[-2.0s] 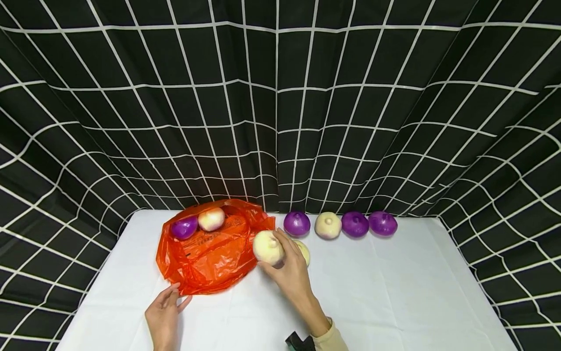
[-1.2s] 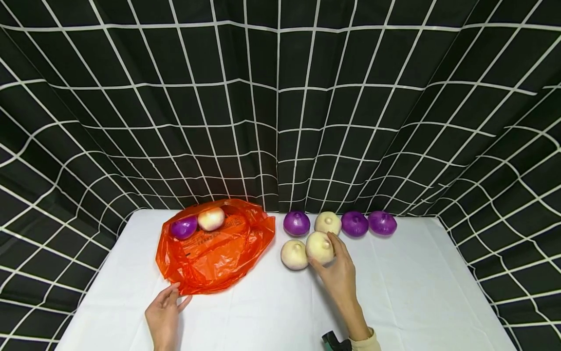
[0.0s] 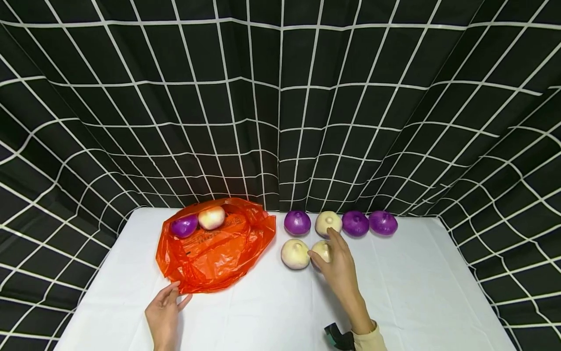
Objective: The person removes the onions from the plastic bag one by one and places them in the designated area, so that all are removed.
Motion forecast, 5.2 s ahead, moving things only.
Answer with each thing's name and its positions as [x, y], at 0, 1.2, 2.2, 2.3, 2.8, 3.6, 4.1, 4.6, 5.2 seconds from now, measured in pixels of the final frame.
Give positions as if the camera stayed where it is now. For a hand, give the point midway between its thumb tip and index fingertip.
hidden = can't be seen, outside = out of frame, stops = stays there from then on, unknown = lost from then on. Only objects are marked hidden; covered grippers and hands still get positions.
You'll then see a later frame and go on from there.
white onion: [211, 217] [211, 217] [209, 218] [207, 219] [207, 224] [244, 238] [281, 239] [322, 242] [351, 252]
right hand: [324, 241] [224, 232] [214, 220] [211, 220] [213, 223] [248, 237] [285, 240] [329, 241] [357, 253]

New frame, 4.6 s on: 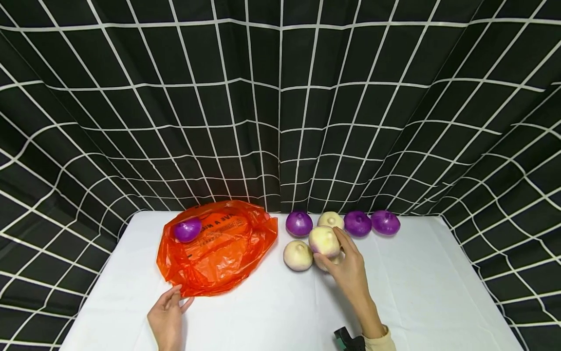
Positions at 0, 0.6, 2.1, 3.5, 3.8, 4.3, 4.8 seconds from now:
white onion: [324, 243] [353, 252] [358, 257] stops
right hand: [331, 242] [360, 253] [366, 255] [224, 237] [205, 232] [190, 231] [195, 230]

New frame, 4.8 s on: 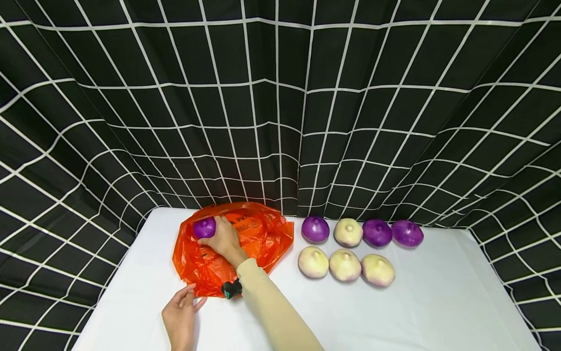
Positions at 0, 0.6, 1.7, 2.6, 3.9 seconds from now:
purple onion: [205, 228] [213, 232] [245, 251] [284, 248] [392, 260]
right hand: [211, 230] [217, 231] [249, 250] [289, 248] [400, 263]

